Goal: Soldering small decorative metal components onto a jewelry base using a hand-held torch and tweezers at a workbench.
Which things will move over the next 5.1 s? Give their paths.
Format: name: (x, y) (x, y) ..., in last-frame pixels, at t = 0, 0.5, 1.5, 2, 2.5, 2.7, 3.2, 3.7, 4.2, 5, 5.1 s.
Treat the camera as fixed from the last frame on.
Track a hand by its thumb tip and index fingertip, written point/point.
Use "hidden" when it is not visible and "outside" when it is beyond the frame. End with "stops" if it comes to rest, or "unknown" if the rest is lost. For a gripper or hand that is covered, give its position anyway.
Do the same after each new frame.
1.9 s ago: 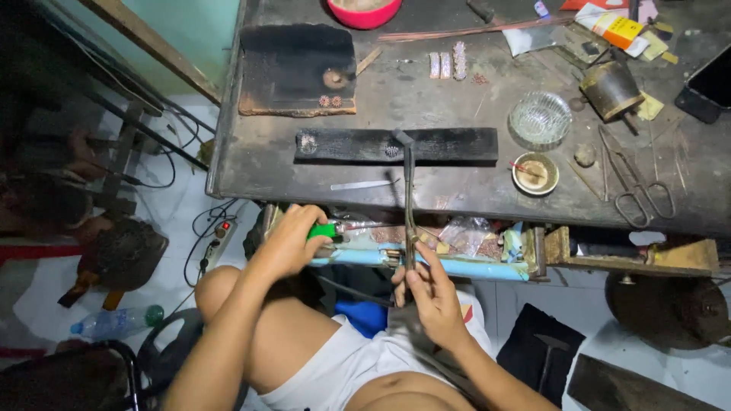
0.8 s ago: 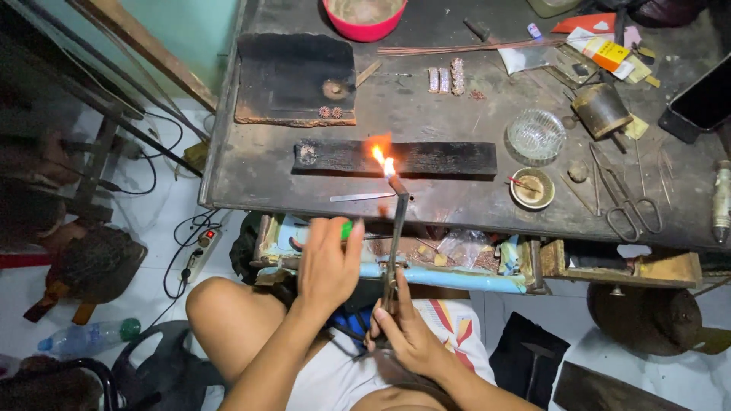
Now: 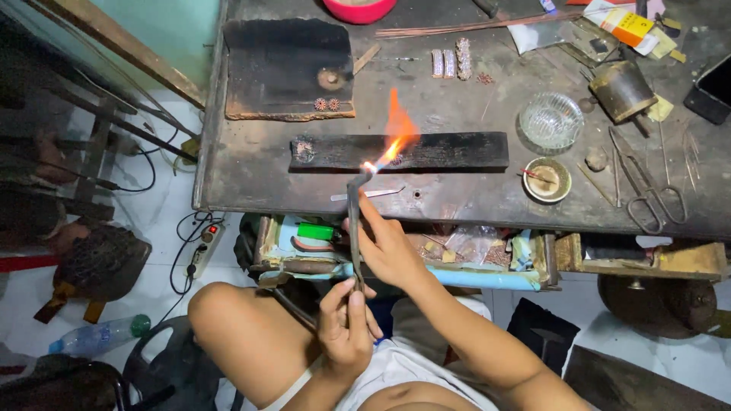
hand-held gas torch: (355, 242) (358, 237) (369, 234) stops
steel tweezers: (368, 193) (407, 217) (442, 164) (438, 166) (444, 159) (441, 155) (437, 157) stops
left hand: (356, 301)/(352, 283) (353, 285)/(349, 271) stops
right hand: (350, 223)/(349, 186) (390, 235)/(391, 234) (461, 167)/(456, 163) (455, 168)/(451, 164) (466, 158)/(460, 160) (462, 152)/(453, 152) (460, 156)/(449, 155) stops

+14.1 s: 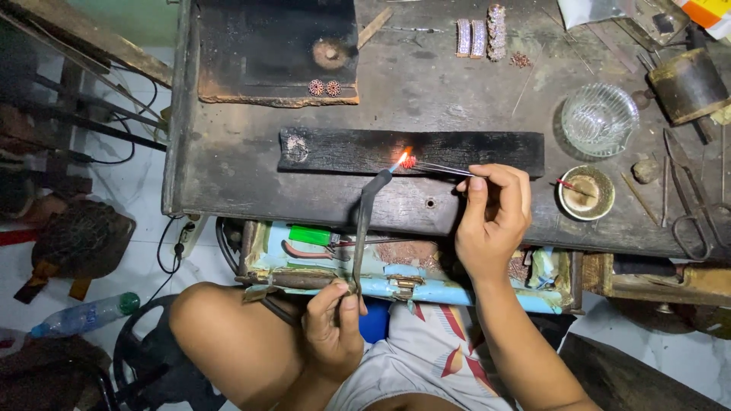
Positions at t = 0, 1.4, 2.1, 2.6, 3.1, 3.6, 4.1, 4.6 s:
hand-held gas torch: (360, 244) (365, 238) (358, 245) (60, 125) (143, 146) hidden hidden hidden
steel tweezers: (453, 171) (456, 167) (463, 173) (488, 233) (513, 318) (380, 256) (348, 142) (359, 143)
left hand: (350, 301)/(345, 287) (349, 292)/(346, 280) (348, 303)/(338, 288) (70, 114)/(39, 78) (167, 145)/(168, 136) (393, 283)/(390, 282) (315, 137)/(334, 137) (342, 143)/(355, 139)
right hand: (482, 177)/(472, 172) (487, 178)/(482, 174) (490, 184)/(486, 181) (504, 264)/(509, 271) (510, 325)/(517, 343) (388, 278)/(399, 300) (441, 269)/(443, 271) (440, 261)/(443, 267)

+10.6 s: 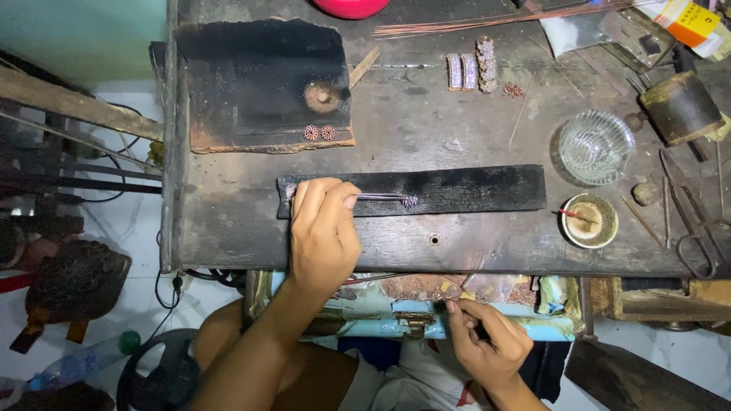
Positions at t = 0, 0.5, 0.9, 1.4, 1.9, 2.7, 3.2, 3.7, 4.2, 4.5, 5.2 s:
steel tweezers: (365, 196) (365, 198) (365, 197) (396, 232) (362, 229) (385, 262) (400, 265) (401, 265) (401, 264) (403, 263) (388, 255)
ribbed glass dish: (595, 147) (595, 147) (595, 147) (595, 147) (595, 147) (449, 248) stops
left hand: (341, 196)/(357, 194) (341, 198)/(357, 194) (340, 199)/(355, 193) (379, 237)/(382, 233) (360, 230)/(359, 230) (386, 260)/(384, 259) (403, 268)/(399, 260) (405, 268)/(402, 258) (414, 262)/(408, 265) (414, 261)/(408, 266) (396, 253)/(391, 254)
right hand: (452, 306)/(456, 309) (453, 305)/(455, 311) (453, 306)/(455, 310) (551, 249)/(575, 230) (571, 181)/(637, 101) (434, 280)/(471, 212) (430, 276)/(480, 218) (431, 274)/(480, 220) stops

